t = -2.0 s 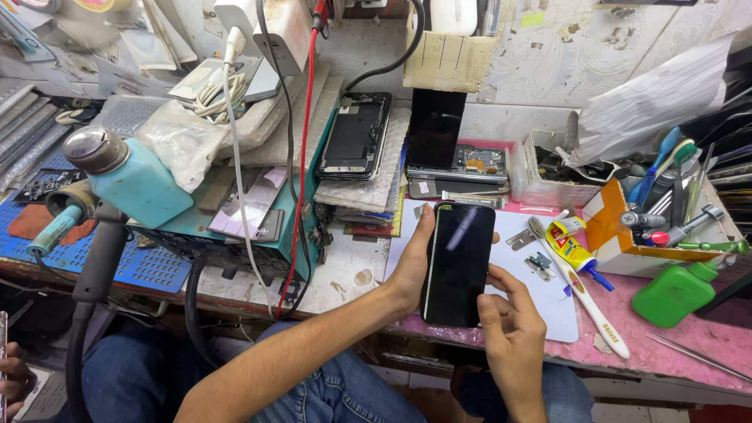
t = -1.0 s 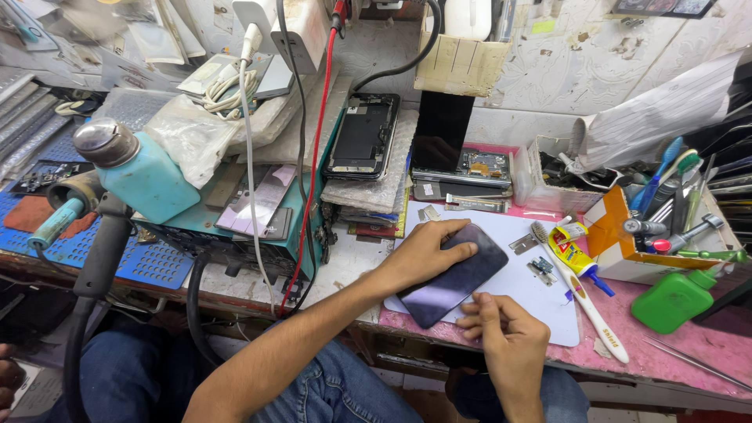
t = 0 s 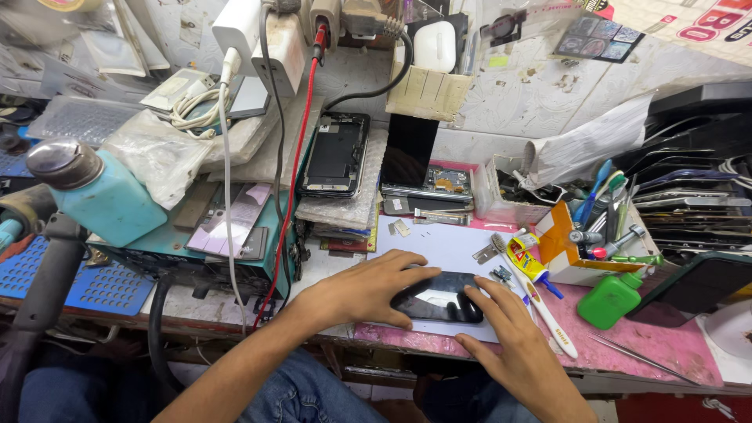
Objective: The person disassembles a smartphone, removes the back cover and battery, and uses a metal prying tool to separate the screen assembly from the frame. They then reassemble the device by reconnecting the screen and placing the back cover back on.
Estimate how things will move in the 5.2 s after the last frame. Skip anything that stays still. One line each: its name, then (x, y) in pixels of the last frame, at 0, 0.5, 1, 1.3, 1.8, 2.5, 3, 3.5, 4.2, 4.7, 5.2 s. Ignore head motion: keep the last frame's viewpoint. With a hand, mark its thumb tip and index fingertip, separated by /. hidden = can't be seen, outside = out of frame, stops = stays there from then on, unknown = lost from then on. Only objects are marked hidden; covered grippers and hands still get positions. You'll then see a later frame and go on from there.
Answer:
left hand: (407, 329)/(440, 269) (390, 323)/(408, 281) (392, 321)/(409, 269) (388, 321)/(407, 257) (387, 329)/(411, 272) (396, 343)/(407, 280) (392, 340)/(404, 265) (390, 338)/(405, 260) (392, 333)/(407, 262) (392, 325)/(404, 254) (388, 332)/(395, 277)
right hand: (462, 341)/(468, 291) (462, 327)/(463, 274) (448, 323)/(456, 263) (450, 326)/(456, 262) (448, 334)/(464, 267) (452, 343)/(485, 278) (454, 345)/(494, 267) (453, 339)/(491, 258) (448, 338)/(477, 260) (452, 333)/(463, 295) (455, 321)/(467, 288)

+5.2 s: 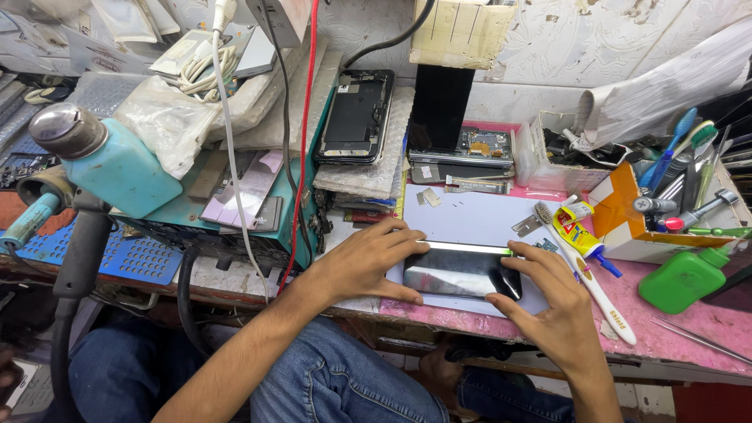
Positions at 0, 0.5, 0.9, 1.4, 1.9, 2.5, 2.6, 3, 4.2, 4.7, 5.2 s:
smartphone body with battery: (462, 274) (459, 279) (455, 273) (412, 272) stops
smartphone screen assembly: (462, 271) (465, 257) (469, 240) (462, 230) stops
left hand: (417, 306)/(425, 248) (425, 278)/(424, 240) (417, 245)/(421, 212) (414, 237)/(417, 197) (408, 241)/(412, 192) stops
right hand: (491, 298)/(506, 263) (502, 280)/(535, 227) (517, 269)/(546, 221) (522, 272)/(532, 263) (445, 266)/(447, 259) (439, 266)/(438, 258) (440, 266)/(438, 258) (438, 260)/(441, 259) (439, 258)/(440, 257) (450, 258)/(446, 255) (443, 260)/(441, 255)

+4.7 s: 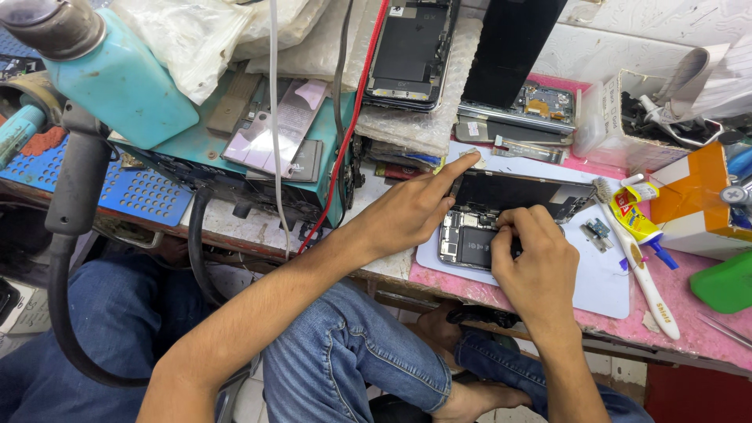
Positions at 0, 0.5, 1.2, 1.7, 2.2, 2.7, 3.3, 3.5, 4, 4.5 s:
smartphone body with battery: (484, 244) (484, 244) (484, 244) (484, 244) (484, 244) (484, 244) (499, 244) (500, 239) (504, 210) (508, 187)
smartphone screen assembly: (523, 195) (523, 195) (519, 192) (517, 191) (519, 190) (519, 191) (538, 196) (550, 205) (535, 194) (500, 244)
left hand: (451, 205)/(470, 147) (452, 205)/(471, 149) (450, 202)/(464, 145) (449, 200)/(462, 141) (448, 202)/(462, 144) (450, 202)/(464, 145) (450, 203)/(459, 155) (449, 202)/(457, 152) (449, 204)/(457, 153) (453, 232)/(473, 188)
right hand: (505, 227)/(502, 223) (497, 229)/(495, 222) (523, 223)/(521, 220) (503, 230)/(492, 222) (501, 225)/(491, 220) (505, 223)/(493, 222) (503, 278)/(512, 258) (509, 265)/(516, 245) (511, 231)/(517, 217) (565, 270)/(575, 248)

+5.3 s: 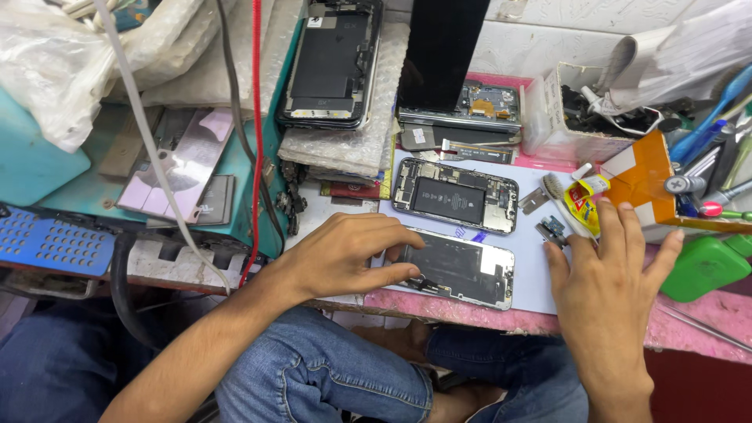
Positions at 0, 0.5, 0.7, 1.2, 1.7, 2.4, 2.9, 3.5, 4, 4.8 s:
smartphone screen assembly: (452, 267) (476, 279) (476, 279) (476, 279) (476, 279) (463, 255) (464, 257) (462, 261) stops
thin metal prying blade: (550, 236) (574, 253) (536, 275) (507, 277) (550, 314) (557, 310) (518, 307) stops
left hand: (415, 279)/(418, 248) (472, 280)/(475, 252) (526, 304)/(551, 267) (494, 293)/(504, 271) (513, 332)/(533, 306) (497, 307)/(511, 276) (491, 316)/(510, 281) (488, 317)/(507, 282) (474, 310)/(496, 280) (474, 305)/(496, 276)
right hand: (553, 254)/(577, 246) (585, 268)/(592, 265) (547, 285)/(554, 270) (709, 373)/outside (565, 321)/(568, 314) (559, 309)/(558, 294) (522, 314)/(532, 302) (517, 311)/(525, 312) stops

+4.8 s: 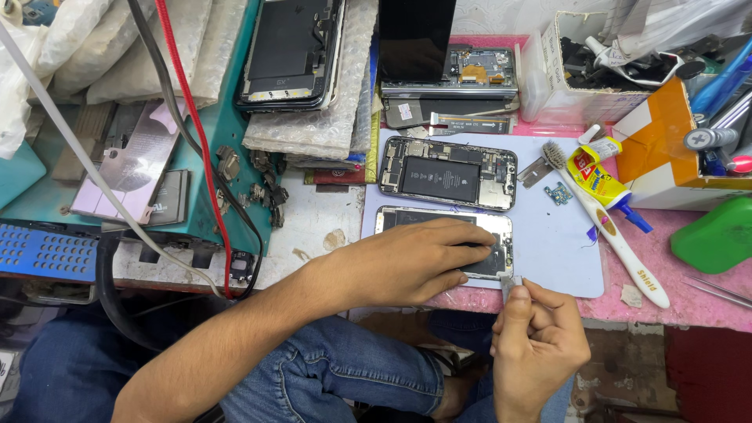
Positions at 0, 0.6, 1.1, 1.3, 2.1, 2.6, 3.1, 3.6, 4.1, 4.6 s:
thin metal prying blade: (510, 286) (506, 286) (496, 285) (507, 286) (494, 286) (486, 286) (493, 287) (490, 288) (490, 288) (508, 299)
right hand: (517, 289)/(519, 288) (510, 288)/(514, 285) (504, 287)/(509, 285) (509, 286)/(513, 284) (498, 289)/(502, 287) (496, 289)/(501, 286) (500, 290)/(505, 289) (497, 290)/(501, 287) (497, 290)/(502, 288) (518, 299)/(520, 294)

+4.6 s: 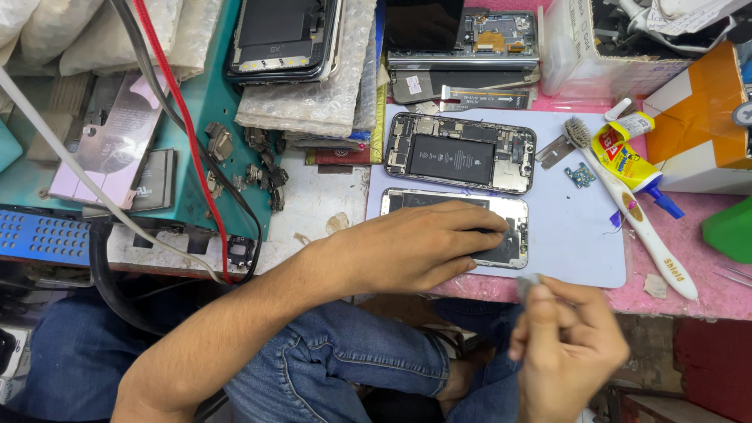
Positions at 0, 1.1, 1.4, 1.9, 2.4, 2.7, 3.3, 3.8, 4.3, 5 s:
smartphone screen assembly: (455, 226) (501, 195) (522, 190) (522, 199) (495, 202) (492, 202) (487, 205) (486, 203) (487, 201) (495, 204)
thin metal prying blade: (528, 286) (598, 214) (610, 197) (637, 156) (583, 178) (573, 183) (561, 184) (559, 187) (560, 185) (567, 180)
left hand: (473, 272)/(499, 242) (475, 209)/(501, 162) (517, 237)/(528, 187) (518, 260)/(545, 211) (505, 260)/(510, 221) (500, 263)/(502, 225) (498, 260)/(495, 222) (502, 259)/(492, 223) (498, 258)/(495, 230) (534, 268)/(515, 247)
right hand: (538, 286)/(541, 280) (576, 224)/(591, 202) (521, 234)/(591, 131) (539, 251)/(594, 141) (494, 257)/(550, 157) (492, 254)/(544, 162) (479, 251)/(532, 166) (479, 253)/(531, 165) (486, 249)/(532, 167) (519, 264)/(538, 179)

